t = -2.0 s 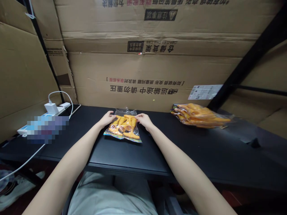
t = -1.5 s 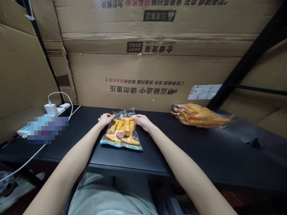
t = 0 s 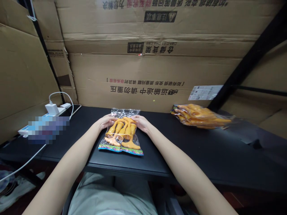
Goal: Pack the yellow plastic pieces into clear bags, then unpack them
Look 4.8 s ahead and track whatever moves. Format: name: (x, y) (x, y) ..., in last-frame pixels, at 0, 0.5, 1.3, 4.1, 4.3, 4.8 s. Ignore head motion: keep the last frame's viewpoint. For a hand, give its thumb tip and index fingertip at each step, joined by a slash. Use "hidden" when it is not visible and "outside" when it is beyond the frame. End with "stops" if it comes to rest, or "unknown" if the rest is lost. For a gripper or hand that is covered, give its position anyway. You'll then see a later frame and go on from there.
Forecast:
clear plastic bag with colorful header: (122, 132) (123, 132) (122, 135) (213, 108) (204, 109) (201, 110)
bunch of yellow plastic pieces: (122, 133) (123, 134) (122, 134) (201, 107) (202, 108) (199, 109)
left hand: (118, 120)/(117, 115) (114, 117)/(113, 116) (113, 119)/(113, 117) (107, 115)/(109, 112) (107, 115)/(110, 112) (111, 120)/(114, 119)
right hand: (129, 118)/(133, 118) (131, 120)/(131, 118) (133, 120)/(133, 119) (200, 102)/(226, 96) (182, 105)/(201, 94) (145, 122)/(141, 120)

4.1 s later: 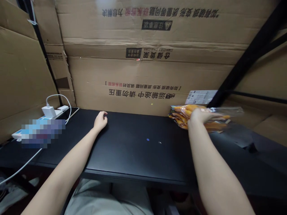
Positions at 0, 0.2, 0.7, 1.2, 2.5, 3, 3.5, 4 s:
clear plastic bag with colorful header: (209, 112) (201, 113) (197, 115) (197, 115) hidden (160, 116) (128, 125) (128, 121)
bunch of yellow plastic pieces: (197, 111) (198, 112) (195, 113) (195, 113) hidden (154, 115) (125, 125) (128, 121)
left hand: (105, 118)/(107, 115) (106, 118)/(108, 116) (109, 123)/(112, 123) (111, 124)/(114, 123) (111, 124)/(114, 122) (111, 123)/(113, 122) (110, 124)/(115, 119) (115, 122)/(117, 123)
right hand: (197, 107)/(221, 101) (179, 109)/(197, 99) (143, 125)/(139, 123) (143, 126)/(140, 123) unknown

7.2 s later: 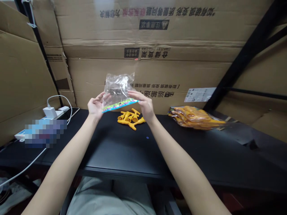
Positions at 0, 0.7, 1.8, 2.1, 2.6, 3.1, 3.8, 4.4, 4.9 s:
clear plastic bag with colorful header: (119, 93) (119, 115) (116, 128) (117, 128) (125, 106) (123, 106) (130, 109) (106, 97) (74, 102)
left hand: (99, 95)/(104, 92) (113, 115)/(112, 114) (108, 109)/(109, 114) (107, 108)/(109, 110) (111, 108)/(116, 117) (117, 121)/(115, 124) (112, 122)/(115, 107) (101, 114)/(107, 106) (80, 114)/(80, 109)
right hand: (139, 98)/(128, 96) (133, 109)/(133, 109) (127, 116)/(126, 117) (128, 116)/(127, 116) (138, 111)/(138, 110) (140, 112)/(137, 110) (149, 112)/(145, 110) (141, 109)/(137, 110) (131, 114)/(129, 115)

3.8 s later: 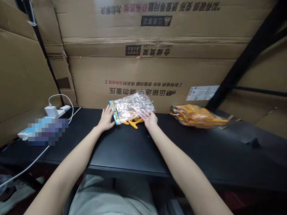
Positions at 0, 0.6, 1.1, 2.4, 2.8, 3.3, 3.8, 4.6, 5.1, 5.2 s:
clear plastic bag with colorful header: (132, 107) (107, 96) (75, 101) (74, 102) (75, 103) (76, 104) (75, 108) stops
clear plastic bag with colorful header: (199, 115) (199, 115) (199, 115) (199, 115) (199, 115) (199, 115) (199, 116) (136, 105) (119, 111) (119, 111)
bunch of yellow plastic pieces: (132, 121) (132, 121) (132, 121) (133, 114) (133, 114) (133, 117) stops
bunch of yellow plastic pieces: (197, 114) (197, 114) (197, 114) (197, 114) (197, 114) (197, 114) (197, 114) (131, 105) (119, 111) (119, 111)
left hand: (113, 121)/(116, 106) (102, 112)/(108, 105) (81, 113)/(82, 108) (86, 115)/(85, 108) (85, 116)/(87, 114) (87, 115)/(87, 110) (88, 114)/(89, 109) (121, 119)/(115, 105) unknown
right hand: (150, 111)/(146, 109) (143, 108)/(139, 109) (132, 113)/(131, 114) (128, 122)/(123, 122) (128, 121)/(126, 120) (185, 110)/(178, 112) (192, 115)/(183, 113) (140, 104)/(135, 112) (132, 106)/(129, 110) (131, 107)/(128, 110)

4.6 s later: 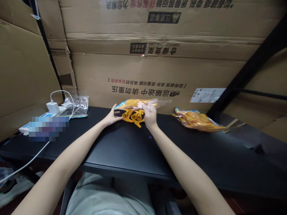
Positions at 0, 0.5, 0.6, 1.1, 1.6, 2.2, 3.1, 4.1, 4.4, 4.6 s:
clear plastic bag with colorful header: (140, 105) (121, 110) (121, 110) (124, 112) (126, 109) (122, 106) (125, 102) (128, 104) (126, 104) (123, 107)
bunch of yellow plastic pieces: (135, 105) (121, 110) (121, 110) (123, 111) (125, 110) (123, 107) (122, 114) stops
right hand: (143, 103)/(137, 111) (134, 105)/(131, 110) (133, 107)/(130, 109) (124, 120)/(120, 110) (128, 109)/(124, 107) (130, 104)/(127, 103) (143, 103)/(129, 103) (145, 103)/(136, 109) (142, 105)/(135, 112) (136, 107)/(133, 115)

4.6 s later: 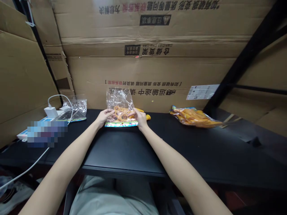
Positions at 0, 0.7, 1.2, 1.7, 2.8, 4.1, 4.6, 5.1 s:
clear plastic bag with colorful header: (121, 108) (124, 117) (123, 117) (121, 120) (132, 105) (76, 108) stops
left hand: (114, 109)/(114, 111) (117, 113)/(116, 116) (112, 107)/(112, 112) (108, 108)/(108, 109) (123, 122)/(135, 118) (89, 118)/(83, 116) (93, 118)/(91, 111) (91, 119)/(91, 115)
right hand: (134, 107)/(131, 116) (133, 109)/(134, 111) (135, 107)/(136, 113) (132, 109)/(131, 110) (145, 106)/(144, 105) (130, 111)/(130, 112) stops

